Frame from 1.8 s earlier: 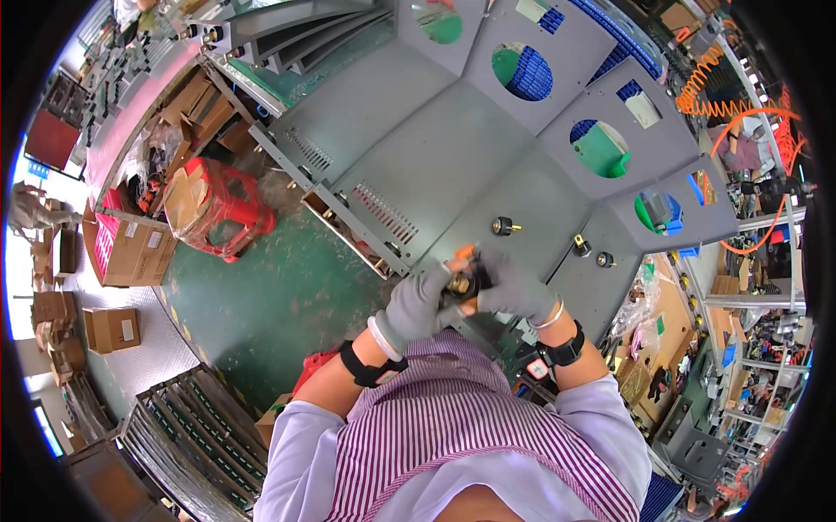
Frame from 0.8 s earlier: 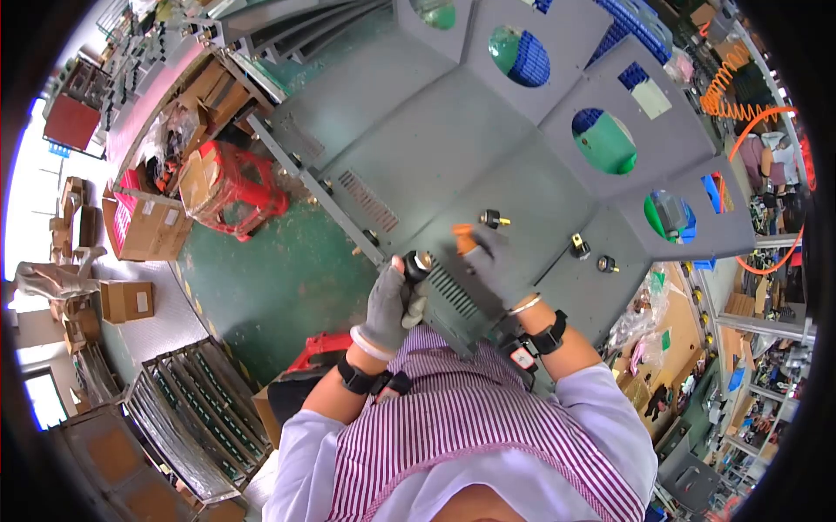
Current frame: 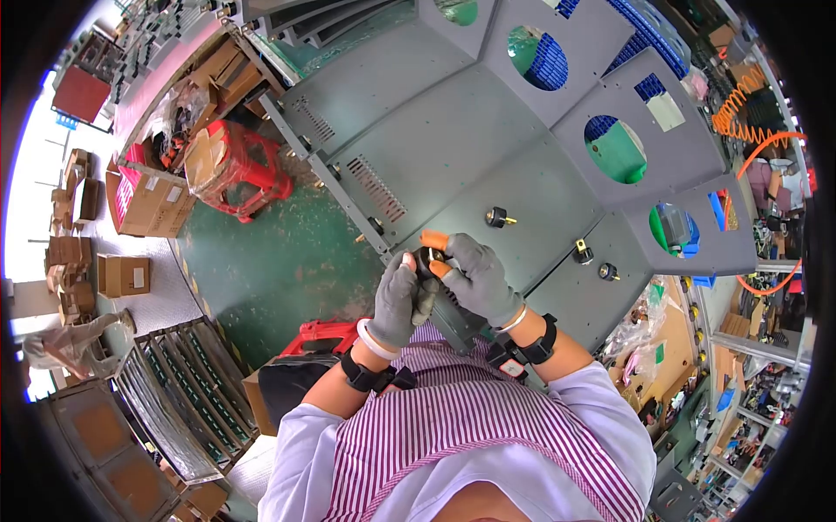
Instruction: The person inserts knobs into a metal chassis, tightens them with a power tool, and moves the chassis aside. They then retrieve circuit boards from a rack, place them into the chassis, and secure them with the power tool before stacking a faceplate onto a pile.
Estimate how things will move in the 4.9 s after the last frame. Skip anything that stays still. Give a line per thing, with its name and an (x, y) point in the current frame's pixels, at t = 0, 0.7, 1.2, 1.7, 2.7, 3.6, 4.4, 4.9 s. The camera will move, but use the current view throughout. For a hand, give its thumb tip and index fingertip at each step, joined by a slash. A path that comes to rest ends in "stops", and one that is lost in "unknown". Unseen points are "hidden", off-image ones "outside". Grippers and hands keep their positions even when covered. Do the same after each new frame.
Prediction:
black knob with brass stem: (426, 261) (421, 259) (390, 268) (396, 281) (406, 280) (410, 271) (411, 267) (412, 263)
black knob with brass stem: (496, 217) (496, 217) (496, 217) (496, 217) (496, 217) (496, 217) (496, 217) (511, 229)
left hand: (402, 256)/(428, 260) (400, 252)/(428, 255) (368, 266)/(392, 262) (394, 277)/(396, 272) (390, 269)/(405, 267) (402, 269)/(405, 269) (401, 269)/(407, 268) (398, 296)/(402, 293)
right hand: (442, 275)/(441, 251) (434, 270)/(438, 245) (443, 244)/(431, 238) (423, 263)/(415, 254) (422, 269)/(415, 258) (421, 259)/(414, 255) (435, 250)/(438, 247) (520, 221)/(503, 221)

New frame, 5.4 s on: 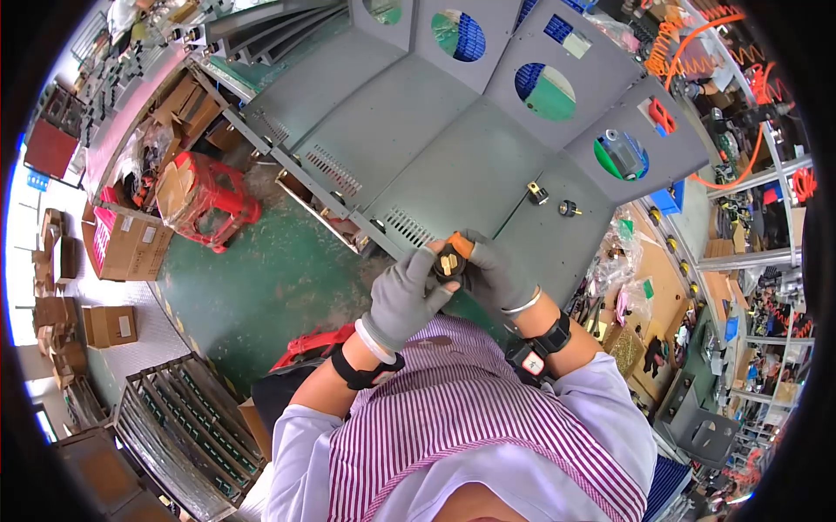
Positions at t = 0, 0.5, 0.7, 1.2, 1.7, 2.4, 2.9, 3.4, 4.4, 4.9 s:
black knob with brass stem: (449, 264) (451, 270) (451, 273) (493, 256) (434, 275) (422, 276) (429, 277) (435, 272) stops
left hand: (454, 288)/(440, 244) (424, 289)/(441, 285) (422, 266)/(454, 280) (479, 252)/(494, 258) (421, 274)/(434, 269) (416, 278)/(419, 277) (428, 282)/(425, 273) (435, 273)/(429, 265) (433, 268)/(438, 274) (433, 269)/(438, 271)
right hand: (461, 243)/(447, 247) (422, 293)/(435, 268) (484, 283)/(485, 260) (502, 262)/(501, 242) (451, 282)/(448, 259) (439, 259)/(428, 257) (442, 262)/(430, 259) (447, 259)/(434, 256) (449, 266)/(437, 258) (443, 260)/(438, 260)

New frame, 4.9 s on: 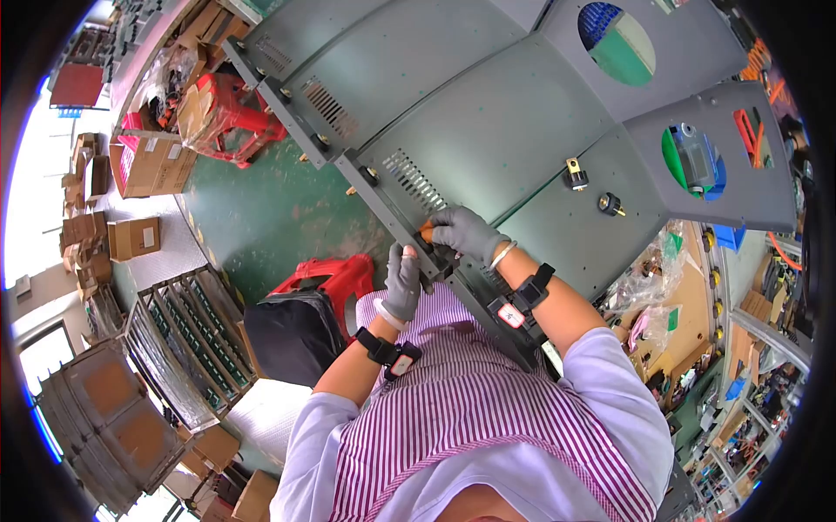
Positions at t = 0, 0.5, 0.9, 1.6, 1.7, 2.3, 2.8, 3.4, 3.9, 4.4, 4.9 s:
black knob with brass stem: (575, 176) (575, 176) (568, 212) (538, 318) (533, 342) (510, 376) (524, 341) (512, 340) (505, 349) (491, 343) (451, 308)
left hand: (409, 247)/(420, 247) (408, 247)/(421, 248) (406, 251)/(418, 243) (483, 356)/(484, 331) (495, 384)/(497, 353) (506, 379)/(529, 359) (511, 330)/(521, 349) (504, 330)/(519, 335) (492, 342)/(509, 347) (470, 337)/(493, 351) (441, 299)/(461, 306)
right hand: (429, 235)/(426, 232) (429, 220)/(451, 240) (548, 177)/(568, 162) (528, 335)/(552, 308) (523, 357)/(553, 332) (517, 386)/(534, 370) (551, 341)/(551, 319) (512, 350)/(525, 325) (513, 358)/(519, 332) (503, 358)/(507, 331) (491, 274)/(481, 266)

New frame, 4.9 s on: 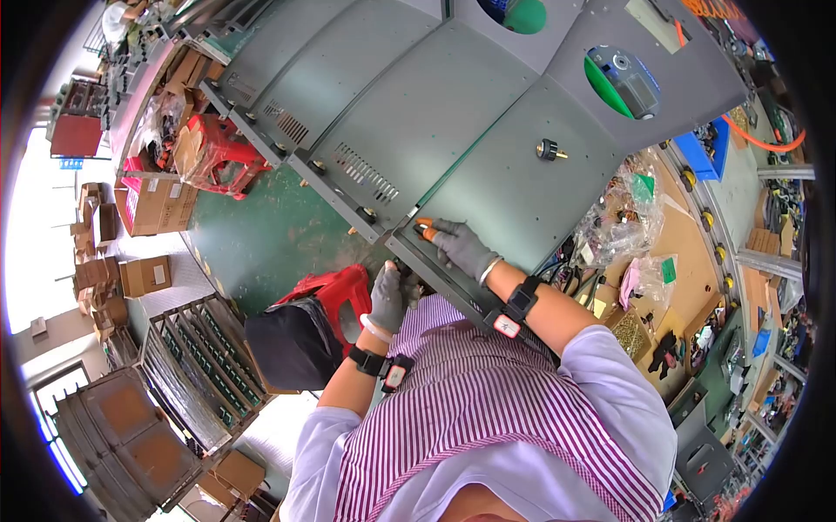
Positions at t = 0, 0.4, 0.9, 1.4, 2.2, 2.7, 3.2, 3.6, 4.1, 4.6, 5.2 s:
black knob with brass stem: (398, 271) (410, 257) (410, 253) (413, 249) (414, 245) stops
black knob with brass stem: (549, 150) (549, 150) (549, 150) (549, 150) (549, 150) (549, 150) (549, 150) (531, 194) (464, 308) (476, 334) (464, 306)
left hand: (384, 262)/(410, 270) (401, 251)/(419, 252) (401, 248)/(420, 254) (399, 246)/(419, 263) (400, 244)/(418, 256) (400, 244)/(418, 255) (399, 248)/(415, 257) (395, 259)/(401, 256) (463, 339)/(447, 293) (475, 359)/(469, 323) (456, 286)/(478, 315)
right hand: (432, 233)/(424, 229) (433, 245)/(423, 235) (430, 245)/(419, 233) (423, 241)/(418, 229) (423, 237)/(418, 233) (422, 222)/(438, 237) (511, 160)/(508, 144) (552, 180)/(530, 179) (486, 308)/(467, 297) (474, 324)/(474, 316) (515, 300)/(521, 276)

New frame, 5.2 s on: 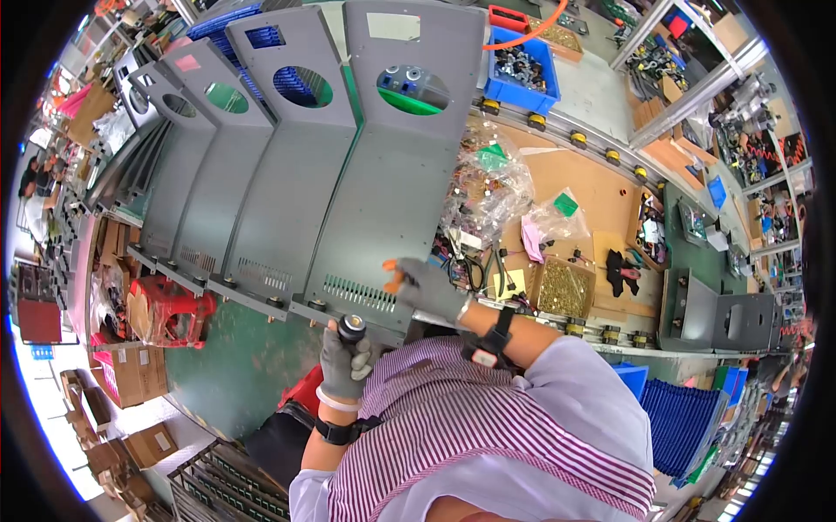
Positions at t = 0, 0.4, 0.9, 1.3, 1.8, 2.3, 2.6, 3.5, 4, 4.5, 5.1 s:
black knob with brass stem: (351, 328) (368, 335) (364, 344) (380, 337) (379, 331) (382, 328) (381, 327) (380, 325) hidden hidden hidden
left hand: (331, 314)/(362, 328) (350, 326)/(376, 334) (343, 340)/(370, 346) (368, 332)/(386, 336) (370, 329)/(387, 334) (359, 329)/(386, 331) (361, 328)/(389, 333) (361, 329)/(389, 329) (365, 329)/(389, 321) (384, 324)/(372, 312) (380, 290)/(378, 291)
right hand: (379, 301)/(376, 282) (372, 334)/(365, 317) (378, 318)/(370, 299) (383, 315)/(372, 308) (386, 319)/(377, 314) (386, 323)/(378, 315) (388, 321)/(380, 315) (372, 309)/(394, 316) (385, 279)/(402, 289) outside outside

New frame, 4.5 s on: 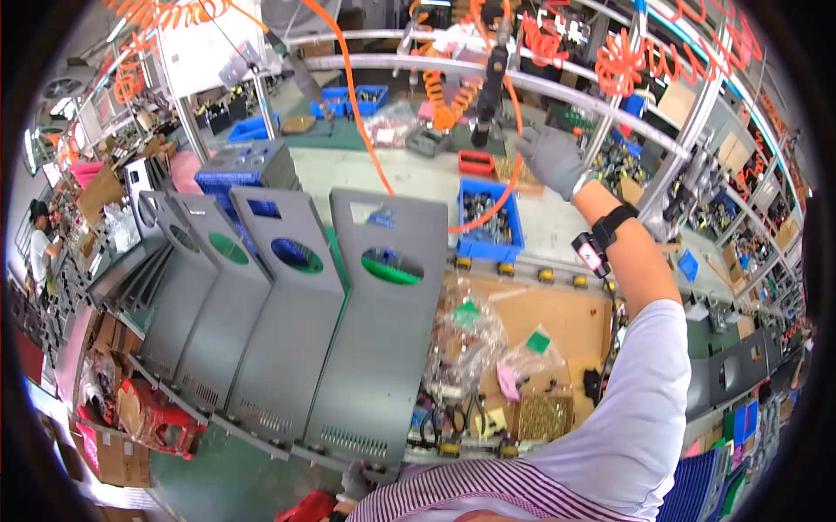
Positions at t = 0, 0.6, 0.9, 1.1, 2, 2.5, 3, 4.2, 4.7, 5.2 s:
black pneumatic power tool: (491, 89) (491, 91) (515, 137) (495, 286) (404, 458) (408, 454) (363, 433) (309, 418) (276, 432) (281, 423)
left hand: (377, 465)/(366, 456) (372, 437)/(370, 437) (372, 468)/(363, 463) (369, 468)/(365, 461) (345, 456)/(361, 447) (345, 455)/(359, 447) (336, 452)/(342, 449) (282, 458)/(294, 450) (249, 428)/(268, 423) (249, 425)/(277, 419)
right hand: (527, 160)/(519, 151) (496, 89)/(488, 75) (542, 163)/(542, 131) (518, 303)/(509, 273) (435, 468)/(436, 471) (439, 464)/(442, 468) (371, 439)/(377, 441) (335, 429)/(339, 431) (298, 440)/(308, 446) (306, 439)/(316, 446)

